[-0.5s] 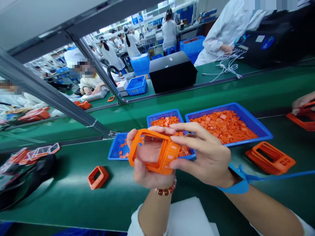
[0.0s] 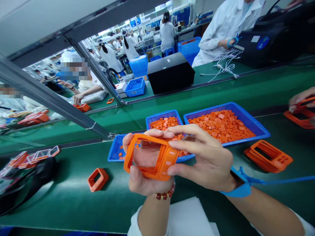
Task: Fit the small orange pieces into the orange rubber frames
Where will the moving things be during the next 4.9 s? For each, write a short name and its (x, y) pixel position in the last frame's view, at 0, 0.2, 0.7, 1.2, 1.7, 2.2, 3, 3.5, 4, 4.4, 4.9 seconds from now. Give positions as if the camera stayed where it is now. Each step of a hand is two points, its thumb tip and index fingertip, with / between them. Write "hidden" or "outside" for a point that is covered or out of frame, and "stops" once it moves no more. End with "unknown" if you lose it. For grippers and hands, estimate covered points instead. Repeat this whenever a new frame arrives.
stack of orange rubber frames: (151, 157) (151, 157) (151, 157) (152, 157) (157, 150) (164, 127) (166, 124) (166, 124) (162, 126) (147, 130) (152, 135)
left hand: (129, 169)/(132, 141) (128, 168)/(133, 141) (128, 169)/(134, 142) (125, 171)/(133, 142) (132, 166)/(140, 137) (153, 127)/(155, 119) (158, 122)/(158, 117) (158, 122)/(158, 117) (142, 123)/(149, 116) (125, 128)/(137, 119) (139, 130)/(144, 125)
right hand: (166, 173)/(168, 149) (167, 172)/(169, 150) (166, 171)/(168, 148) (166, 171)/(168, 148) (169, 151)/(174, 140) (182, 120)/(177, 124) (182, 116)/(178, 119) (183, 115)/(178, 120) (179, 121)/(178, 116) (179, 128)/(180, 127) (165, 133)/(165, 132)

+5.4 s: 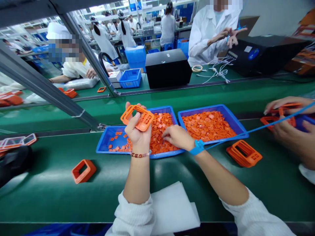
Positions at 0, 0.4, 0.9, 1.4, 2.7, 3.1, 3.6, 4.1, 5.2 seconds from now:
stack of orange rubber frames: (137, 118) (144, 119) (144, 119) (153, 122) (149, 121) (153, 122) (151, 123) (156, 125) (156, 124)
left hand: (141, 116)/(131, 107) (134, 109)/(137, 109) (134, 110)/(136, 108) (151, 109)/(154, 107) (146, 110)/(147, 107) (152, 111)/(153, 108) (150, 112)/(151, 108) (154, 112)/(158, 109) (148, 108)/(156, 106)
right hand: (165, 137)/(161, 138) (165, 141)/(160, 143) (164, 132)/(161, 127) (164, 133)/(156, 132) (189, 121)/(185, 121) (166, 128)/(159, 127) (160, 135)/(156, 129) (161, 136)/(158, 131) (162, 137)/(163, 134)

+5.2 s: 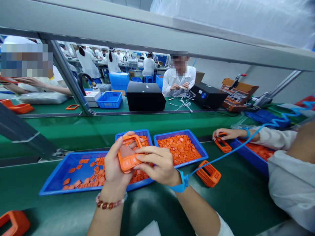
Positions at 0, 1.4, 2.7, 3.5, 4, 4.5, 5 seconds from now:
stack of orange rubber frames: (130, 153) (126, 162) (132, 158) (140, 155) (134, 152) (117, 152) (104, 159)
left hand: (124, 137)/(132, 134) (103, 145)/(129, 140) (109, 139)/(135, 133) (128, 141)/(141, 131) (118, 140)/(135, 128) (91, 142)/(115, 132) (61, 155)/(97, 140)
right hand: (135, 167)/(136, 163) (135, 179)/(141, 164) (141, 172)/(137, 157) (155, 153)/(150, 142) (145, 163)/(149, 162) (139, 163)/(143, 171) (138, 173)/(138, 179)

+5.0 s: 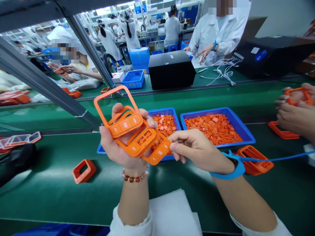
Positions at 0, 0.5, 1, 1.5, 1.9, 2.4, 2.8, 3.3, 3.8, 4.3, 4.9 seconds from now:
stack of orange rubber frames: (133, 130) (130, 131) (130, 131) (161, 129) (170, 131) (171, 132) (171, 132) (170, 132) (170, 132) (156, 127) (158, 129)
left hand: (95, 122)/(124, 110) (101, 128)/(122, 109) (102, 125)/(119, 109) (144, 116)/(165, 107) (155, 120)/(176, 111) (155, 120)/(177, 111) (155, 121)/(177, 111) (156, 120)/(174, 108) (156, 120)/(172, 108) (139, 114)/(155, 102) (143, 119)/(160, 107)
right hand: (167, 147)/(167, 153) (165, 148)/(164, 154) (165, 147)/(164, 154) (179, 130)/(183, 113) (179, 135)/(187, 104) (181, 135)/(188, 103) (180, 135)/(188, 104) (179, 135)/(187, 105) (178, 135)/(184, 108) (174, 142)/(175, 144) (173, 144)/(175, 150)

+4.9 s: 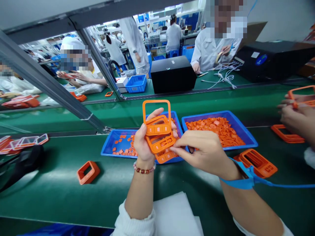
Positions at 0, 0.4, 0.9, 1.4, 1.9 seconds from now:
stack of orange rubber frames: (159, 132) (154, 129) (158, 131) (166, 135) (156, 135)
left hand: (146, 122)/(162, 111) (138, 117)/(148, 102) (144, 116)/(158, 107) (150, 114)/(164, 111) (140, 120)/(148, 115)
right hand: (174, 146)/(176, 152) (170, 150)/(174, 148) (169, 157)/(168, 147) (183, 151)/(184, 119) (184, 165)/(178, 168)

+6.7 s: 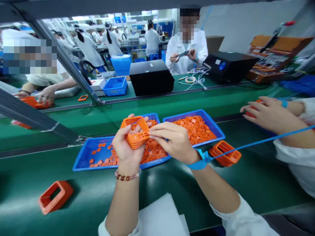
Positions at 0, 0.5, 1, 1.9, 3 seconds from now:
stack of orange rubber frames: (136, 131) (136, 135) (136, 135) (125, 134) (140, 135)
left hand: (133, 126)/(134, 117) (132, 127)/(135, 117) (133, 131)/(139, 117) (119, 128)/(124, 114) (138, 128)/(142, 119)
right hand: (153, 136)/(149, 138) (146, 144)/(144, 141) (147, 146)/(143, 146) (151, 150)/(149, 152) (144, 149)/(143, 142)

